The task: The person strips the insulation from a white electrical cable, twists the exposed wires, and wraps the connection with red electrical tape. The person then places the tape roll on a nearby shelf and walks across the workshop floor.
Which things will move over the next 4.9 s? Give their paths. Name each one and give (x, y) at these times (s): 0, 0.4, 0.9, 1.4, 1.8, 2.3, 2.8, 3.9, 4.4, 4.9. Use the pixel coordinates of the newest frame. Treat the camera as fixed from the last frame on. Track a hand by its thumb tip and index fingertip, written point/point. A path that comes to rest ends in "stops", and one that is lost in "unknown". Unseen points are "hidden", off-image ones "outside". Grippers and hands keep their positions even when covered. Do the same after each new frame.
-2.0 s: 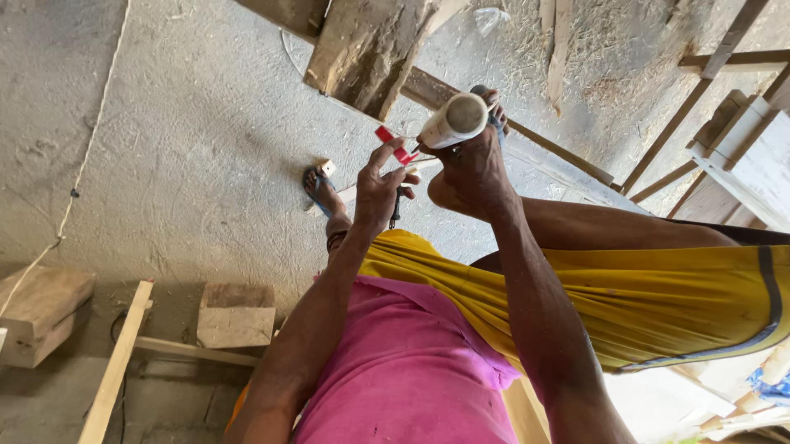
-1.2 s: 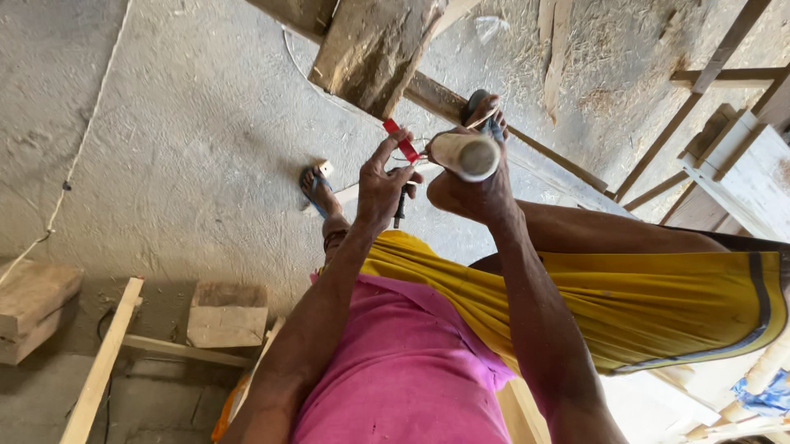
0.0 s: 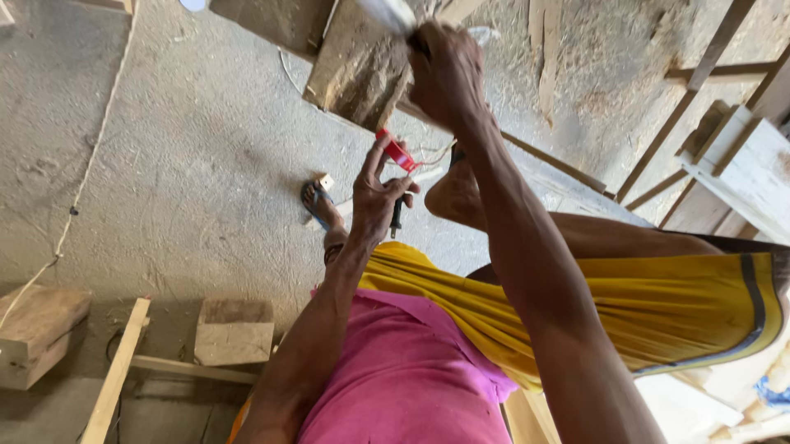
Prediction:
chisel with white handle: (395, 15) (396, 16) (356, 32) stops
red electrical tape roll: (396, 150) (390, 150) (383, 142) (390, 152) (376, 93) stops
white cable with black plug: (396, 211) (395, 211) (389, 203) (389, 195) (411, 176) (516, 85) (530, 123) (540, 144) (522, 119) (452, 190)
left hand: (407, 181)/(385, 136) (405, 179)/(380, 139) (399, 171)/(368, 128) (396, 156)/(383, 134) (388, 118)/(381, 95) (372, 124)/(384, 113) (496, 144)/(494, 142) (478, 214)/(495, 153) (396, 132)/(424, 96) (407, 185)/(407, 162)
right hand: (416, 58)/(416, 57) (410, 39)/(414, 24) (405, 151)/(398, 160) (413, 163)/(414, 173) (451, 153)/(443, 155) (529, 93)/(520, 91) (556, 130)/(546, 122) (574, 147)/(552, 130) (542, 80)/(507, 87) (451, 162)/(430, 156)

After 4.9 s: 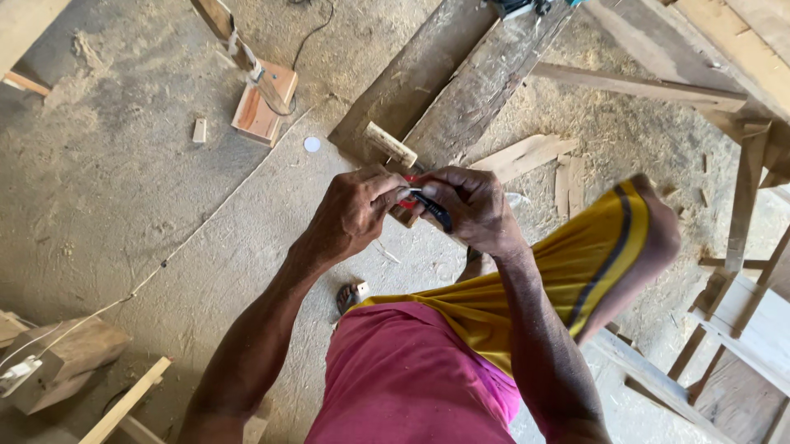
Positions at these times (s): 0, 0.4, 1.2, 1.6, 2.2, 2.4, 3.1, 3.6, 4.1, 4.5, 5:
chisel with white handle: (402, 153) (402, 153) (417, 117) (429, 78) (363, 89) (360, 98) (362, 110) (366, 88) (275, 150) (279, 156) (370, 78)
white cable with black plug: (428, 205) (400, 243) (367, 185) (348, 151) (347, 145) (335, 152) (332, 151) (328, 161) (254, 183) (278, 180) (328, 157)
left hand: (402, 193)/(405, 182) (387, 233)/(385, 234) (362, 183)/(360, 185) (346, 150)/(347, 154) (349, 145)/(347, 152) (348, 146)/(347, 151) (344, 153)/(343, 153) (318, 168)/(324, 169) (250, 202)/(259, 201) (275, 187)/(285, 190) (331, 159)/(332, 159)
right hand: (428, 186)/(420, 187) (413, 226)/(412, 228) (429, 146)/(430, 148) (407, 97)/(410, 97) (349, 101)/(355, 121) (347, 105)/(356, 126) (348, 116)/(353, 129) (349, 99)/(353, 122) (267, 195)/(258, 177) (281, 185)/(280, 174) (358, 97)/(356, 114)

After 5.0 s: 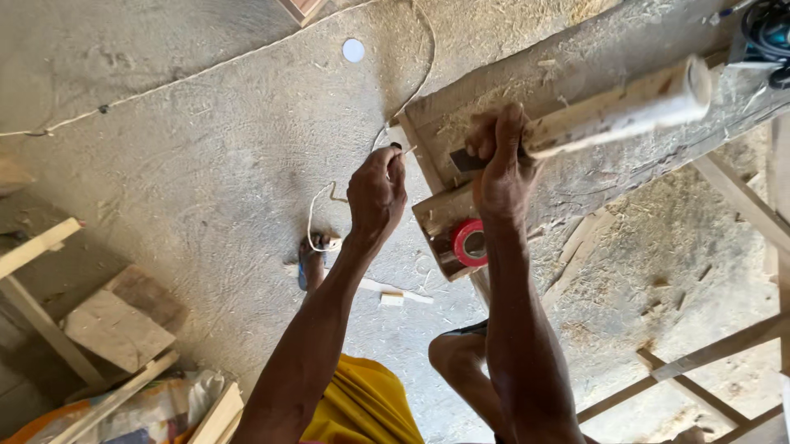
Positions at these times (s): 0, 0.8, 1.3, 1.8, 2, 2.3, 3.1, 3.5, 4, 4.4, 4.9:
chisel with white handle: (580, 126) (533, 119) (531, 123) (527, 121) (527, 119) (524, 115) (536, 139) (565, 117) (513, 68) (528, 135) (540, 148)
white cable with black plug: (396, 148) (410, 144) (408, 145) (404, 151) (400, 149) (365, 191) (424, 174) (385, 152) (316, 173) (334, 209) (378, 228)
left hand: (400, 155)/(399, 152) (434, 160)/(428, 156) (437, 159)/(429, 155) (432, 160)/(424, 161) (430, 159)/(423, 160) (425, 148)/(422, 162) (419, 159)/(423, 172) (400, 160)/(408, 176) (315, 210)/(320, 185) (314, 249)/(320, 211) (357, 274)/(356, 224)
right hand: (510, 113)/(487, 132) (481, 103)/(466, 134) (478, 106)/(464, 137) (473, 102)/(461, 137) (472, 102)/(460, 135) (469, 98)/(458, 134) (491, 105)/(473, 140) (508, 97)/(492, 119) (499, 103)/(504, 103) (545, 153)/(540, 156) (375, 266)/(371, 263)

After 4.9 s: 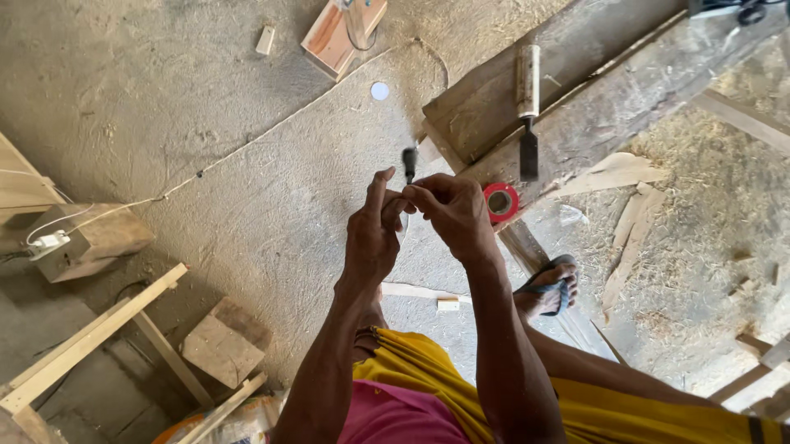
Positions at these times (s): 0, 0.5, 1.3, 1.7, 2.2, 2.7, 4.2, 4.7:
white cable with black plug: (409, 166) (475, 202) (549, 252) (552, 226) (563, 228) (575, 229) (571, 263) (578, 234)
left hand: (400, 201)/(395, 168) (445, 244)/(455, 236) (497, 289)/(507, 279) (502, 283)/(514, 270) (512, 265)/(510, 272) (509, 295)/(529, 267) (532, 283)/(531, 288) (529, 289)/(532, 267)
right hand: (410, 188)/(408, 194) (450, 237)/(459, 243) (532, 285)/(523, 276) (524, 272)/(518, 284) (550, 294)/(563, 279) (528, 286)/(529, 274) (581, 312)/(581, 301) (555, 277)/(541, 285)

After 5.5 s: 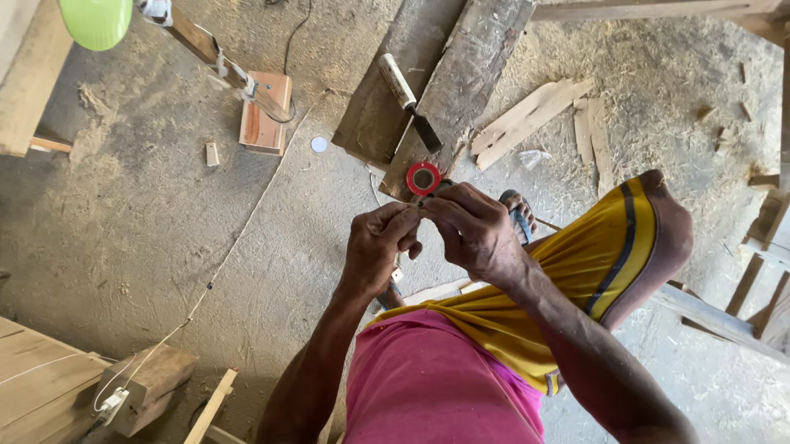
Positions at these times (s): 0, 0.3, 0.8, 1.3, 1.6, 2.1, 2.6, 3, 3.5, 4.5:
red electrical tape roll: (422, 179) (422, 179) (422, 179) (422, 179) (422, 179) (422, 179) (422, 179) (423, 179) (424, 179) (401, 192)
white cable with black plug: (437, 191) (410, 173) (411, 180) (397, 173) (421, 168) (431, 173) (442, 179) (430, 164) (373, 170) (395, 121)
left hand: (412, 213)/(422, 225) (416, 218)/(418, 204) (409, 214)/(415, 208) (406, 222)/(407, 208) (399, 220)/(406, 202) (404, 213)/(412, 224) (406, 211)/(403, 195) (394, 195)/(400, 199) (367, 198)/(370, 197) (381, 152)/(393, 162)
right hand: (435, 213)/(432, 207) (429, 198)/(431, 209) (419, 207)/(417, 212) (418, 210)/(420, 210) (413, 207)/(411, 218) (418, 203)/(414, 191) (416, 196)/(418, 188) (419, 179)/(414, 177) (416, 193)/(421, 189) (422, 195)/(422, 191)

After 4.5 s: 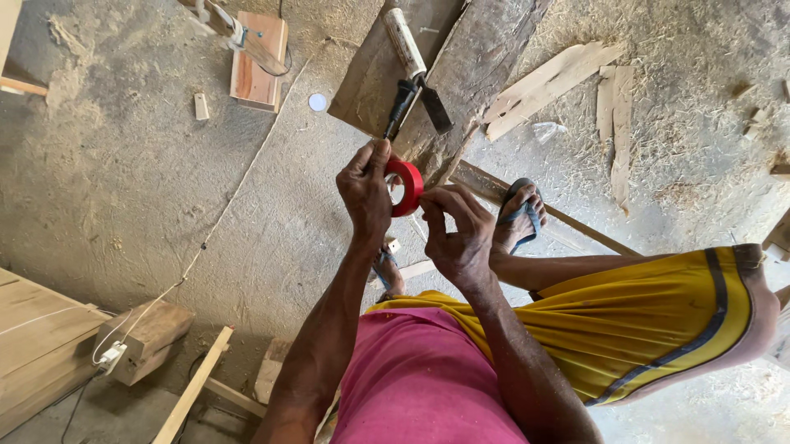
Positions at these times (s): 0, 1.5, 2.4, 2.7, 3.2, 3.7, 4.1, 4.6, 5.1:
white cable with black plug: (401, 104) (400, 107) (398, 82) (412, 101) (439, 142) (459, 172) (461, 168) stops
left hand: (382, 140)/(396, 151) (378, 146)/(392, 151) (373, 134)/(385, 131) (378, 148)/(389, 142) (399, 171)/(393, 160) (419, 202)/(417, 182) (416, 198)/(416, 179) (417, 197)/(418, 176) (414, 194)/(409, 178)
right hand: (427, 200)/(426, 195) (427, 218)/(430, 212) (435, 203)/(436, 211) (426, 204)/(429, 180) (433, 205)/(430, 191) (434, 207)/(430, 197) (429, 199)/(432, 197) stops

